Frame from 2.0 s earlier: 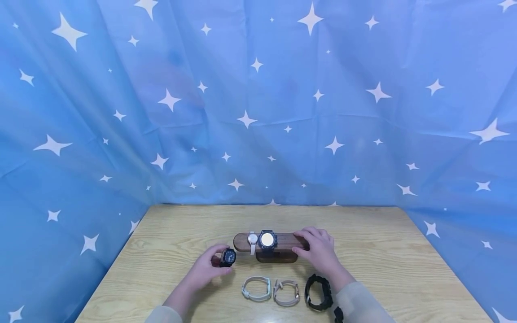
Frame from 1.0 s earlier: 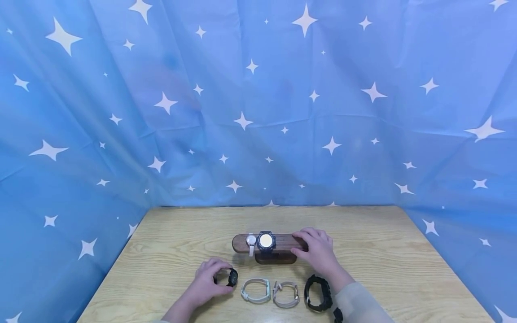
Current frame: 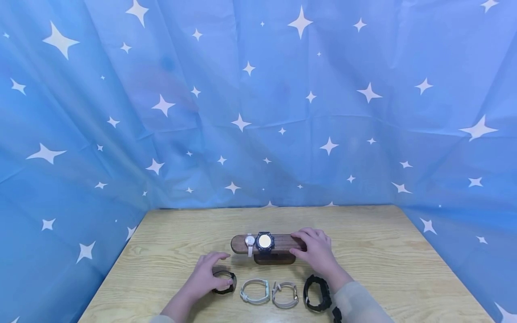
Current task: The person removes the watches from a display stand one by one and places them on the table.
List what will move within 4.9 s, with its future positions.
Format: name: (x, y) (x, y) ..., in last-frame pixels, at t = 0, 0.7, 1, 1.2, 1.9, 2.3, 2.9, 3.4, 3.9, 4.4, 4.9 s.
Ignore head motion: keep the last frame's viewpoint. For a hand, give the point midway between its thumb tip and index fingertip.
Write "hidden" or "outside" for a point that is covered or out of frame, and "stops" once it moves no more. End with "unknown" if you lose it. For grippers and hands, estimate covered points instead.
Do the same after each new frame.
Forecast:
small white-faced watch with pale pink strap: (250, 242) (250, 242) (250, 242) (250, 242) (250, 241) (248, 240) (238, 241) stops
left hand: (238, 268) (242, 248) (248, 243) (253, 240) (260, 240) (259, 241) (250, 241) (248, 242) stops

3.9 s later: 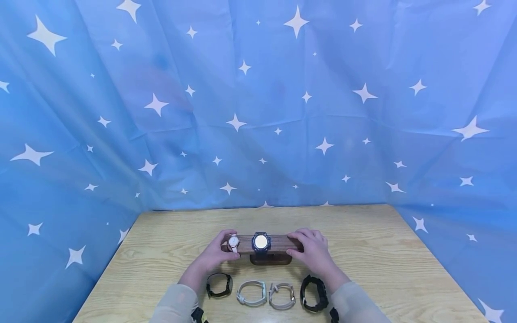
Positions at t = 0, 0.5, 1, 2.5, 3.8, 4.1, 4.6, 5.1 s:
small white-faced watch with pale pink strap: (233, 242) (233, 242) (231, 243) (212, 254) (194, 284) (194, 284) (194, 283) (191, 279)
left hand: (245, 244) (245, 243) (241, 243) (221, 255) (203, 286) (203, 287) (205, 280) (218, 260)

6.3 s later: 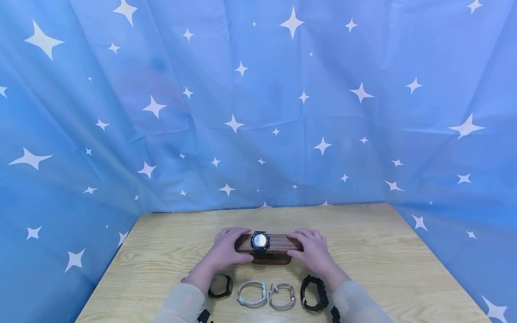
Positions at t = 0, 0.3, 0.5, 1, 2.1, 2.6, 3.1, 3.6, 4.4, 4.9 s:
large round black sports watch: (259, 240) (259, 240) (260, 241) (259, 240) (241, 240) (240, 240) (241, 241) (235, 241) (227, 241) (218, 241)
left hand: (258, 244) (263, 242) (266, 242) (264, 242) (247, 242) (247, 241) (246, 241) (241, 241) (233, 241) (225, 241)

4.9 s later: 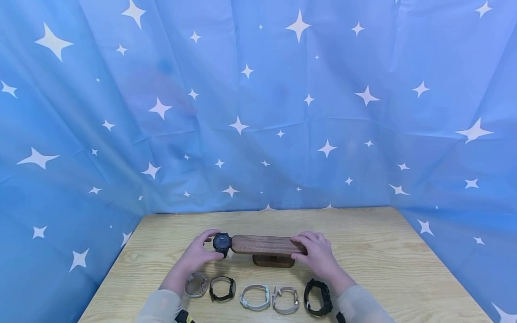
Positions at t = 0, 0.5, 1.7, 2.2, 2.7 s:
large round black sports watch: (221, 242) (210, 248) (178, 258) (172, 267) (171, 275)
left hand: (228, 243) (215, 248) (184, 259) (179, 269) (180, 278)

